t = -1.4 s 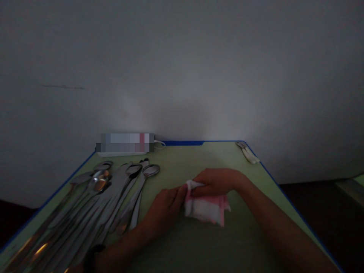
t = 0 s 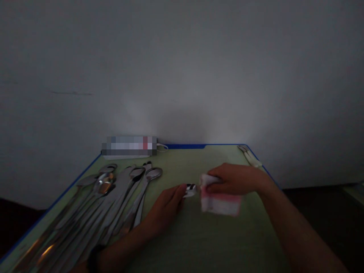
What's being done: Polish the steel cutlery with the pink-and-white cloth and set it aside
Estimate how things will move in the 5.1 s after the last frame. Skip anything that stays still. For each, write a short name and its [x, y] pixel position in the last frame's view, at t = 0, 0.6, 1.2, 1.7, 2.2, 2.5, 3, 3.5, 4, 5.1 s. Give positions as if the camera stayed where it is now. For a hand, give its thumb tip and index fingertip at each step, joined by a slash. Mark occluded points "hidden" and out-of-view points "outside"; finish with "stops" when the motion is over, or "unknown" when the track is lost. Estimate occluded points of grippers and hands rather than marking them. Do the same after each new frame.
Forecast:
pink-and-white cloth: [219, 197] [216, 203] [217, 204] [230, 199] [221, 202] [227, 202] [225, 204] [219, 209] [207, 209] [189, 181]
small fork with cream handle: [202, 187] [203, 191] [203, 194] [210, 187] [208, 188] [208, 191] [206, 191] [204, 193] [191, 180] [172, 149]
left hand: [186, 186]/[185, 204] [193, 198]/[193, 211] [194, 197]/[193, 213] [192, 192]/[188, 211] [194, 195]/[191, 211] [193, 196]/[189, 214] [194, 196]/[192, 212] [190, 190]/[187, 212] [181, 173]/[181, 198] [164, 152]/[162, 149]
right hand: [209, 191]/[213, 189] [204, 196]/[207, 197] [201, 198]/[207, 199] [215, 194]/[219, 195] [208, 197]/[215, 198] [210, 198]/[219, 198] [207, 200]/[216, 202] [200, 202]/[209, 204] [189, 191]/[194, 195] [172, 168]/[178, 172]

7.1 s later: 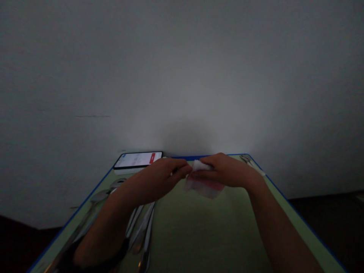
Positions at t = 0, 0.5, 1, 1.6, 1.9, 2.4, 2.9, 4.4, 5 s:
pink-and-white cloth: [204, 181] [204, 181] [203, 186] [200, 186] [201, 188] [203, 192] [205, 192] [212, 187] [199, 191]
left hand: [191, 170]/[188, 180] [190, 180]/[189, 179] [182, 169]/[189, 165] [187, 167]/[185, 171] [189, 171]/[186, 179] [187, 178]/[184, 189] [187, 181]/[185, 190] [173, 165]/[171, 175] [177, 168]/[177, 174]
right hand: [194, 178]/[200, 178] [197, 183]/[198, 177] [192, 181]/[196, 178] [191, 176]/[192, 179] [193, 178]/[193, 180] [195, 181]/[194, 184] [196, 181]/[195, 184] [201, 178]/[204, 182] [189, 180]/[193, 184]

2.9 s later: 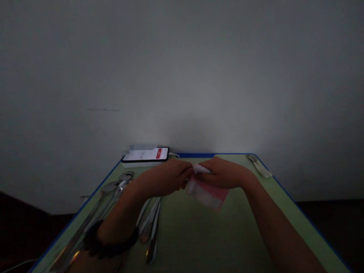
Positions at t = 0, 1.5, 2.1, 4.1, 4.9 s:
pink-and-white cloth: [207, 189] [215, 185] [201, 187] [217, 188] [195, 175]
small fork with cream handle: hidden [192, 166] [193, 170] [257, 166] [254, 168]
left hand: [190, 177]/[187, 185] [176, 161]/[174, 170] [180, 164]/[180, 170] [215, 200]/[219, 186] [153, 201]/[144, 206]
right hand: [198, 177]/[198, 181] [203, 175]/[207, 179] [192, 176]/[196, 180] [258, 175]/[253, 166] [187, 188]/[185, 180]

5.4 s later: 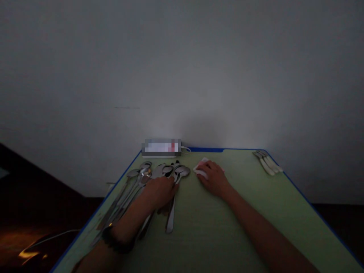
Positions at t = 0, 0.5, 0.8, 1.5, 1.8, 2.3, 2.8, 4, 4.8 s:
pink-and-white cloth: [205, 167] [203, 167] [202, 166] [217, 164] [215, 167] [210, 166] [206, 167] [201, 168] [205, 185]
long steel spoon: [168, 192] [169, 186] [174, 183] [183, 175] [186, 176] [189, 177] [186, 178] [190, 182] [189, 190]
left hand: [179, 185]/[172, 188] [173, 178]/[169, 183] [180, 180]/[178, 184] [183, 178]/[186, 175] [188, 177]/[191, 175] [192, 180]/[195, 179] [188, 182]/[191, 181] [190, 187]/[196, 182] [190, 192]/[192, 194]
right hand: [200, 176]/[197, 169] [200, 177]/[197, 170] [200, 175]/[199, 167] [221, 158]/[220, 157] [219, 159]/[219, 155] [222, 157]/[216, 157] [217, 160]/[213, 155] [206, 160]/[204, 157] [206, 181]/[202, 181]

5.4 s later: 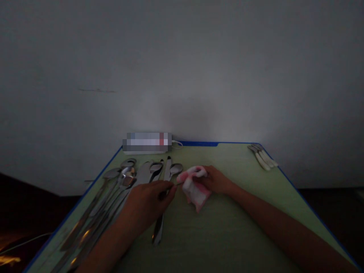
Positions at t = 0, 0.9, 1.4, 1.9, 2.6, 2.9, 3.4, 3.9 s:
pink-and-white cloth: [195, 186] [196, 182] [196, 178] [198, 173] [198, 180] [200, 165] [194, 170] [197, 173]
long steel spoon: [177, 185] [179, 179] [180, 180] [183, 180] [182, 181] [187, 179] [183, 183] [182, 181]
left hand: [175, 190]/[175, 191] [174, 184]/[173, 181] [176, 185]/[174, 182] [175, 188]/[178, 179] [172, 189]/[177, 181] [183, 190]/[187, 179] [180, 190]/[181, 183] [177, 187]/[178, 183]
right hand: [194, 179]/[191, 180] [196, 179]/[192, 172] [197, 169]/[192, 170] [199, 164]/[196, 165] [197, 172]/[194, 174] [207, 156]/[199, 163] [197, 167]/[197, 162] [202, 160]/[196, 168]

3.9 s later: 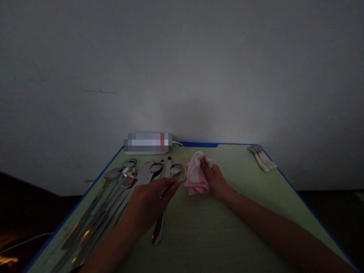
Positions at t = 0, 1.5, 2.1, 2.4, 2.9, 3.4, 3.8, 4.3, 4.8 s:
pink-and-white cloth: [197, 174] [196, 170] [198, 162] [198, 163] [198, 159] [197, 165] [191, 176] [207, 178] [220, 184]
long steel spoon: [183, 181] [197, 176] [197, 169] [197, 170] [193, 167] [199, 178] [201, 174] [208, 170] [214, 171]
left hand: [178, 187]/[179, 183] [187, 203]/[192, 197] [183, 192]/[191, 192] [184, 193]/[191, 191] [183, 180]/[181, 185] [189, 149]/[185, 154] [190, 154]/[184, 160] [185, 148]/[180, 155] [205, 162]/[193, 176]
right hand: [202, 161]/[196, 169] [201, 161]/[196, 161] [205, 154]/[200, 155] [203, 153]/[198, 155] [206, 151]/[201, 149] [199, 157]/[193, 156] [188, 164]/[186, 167] [202, 168]/[199, 172] [209, 173]/[212, 178]

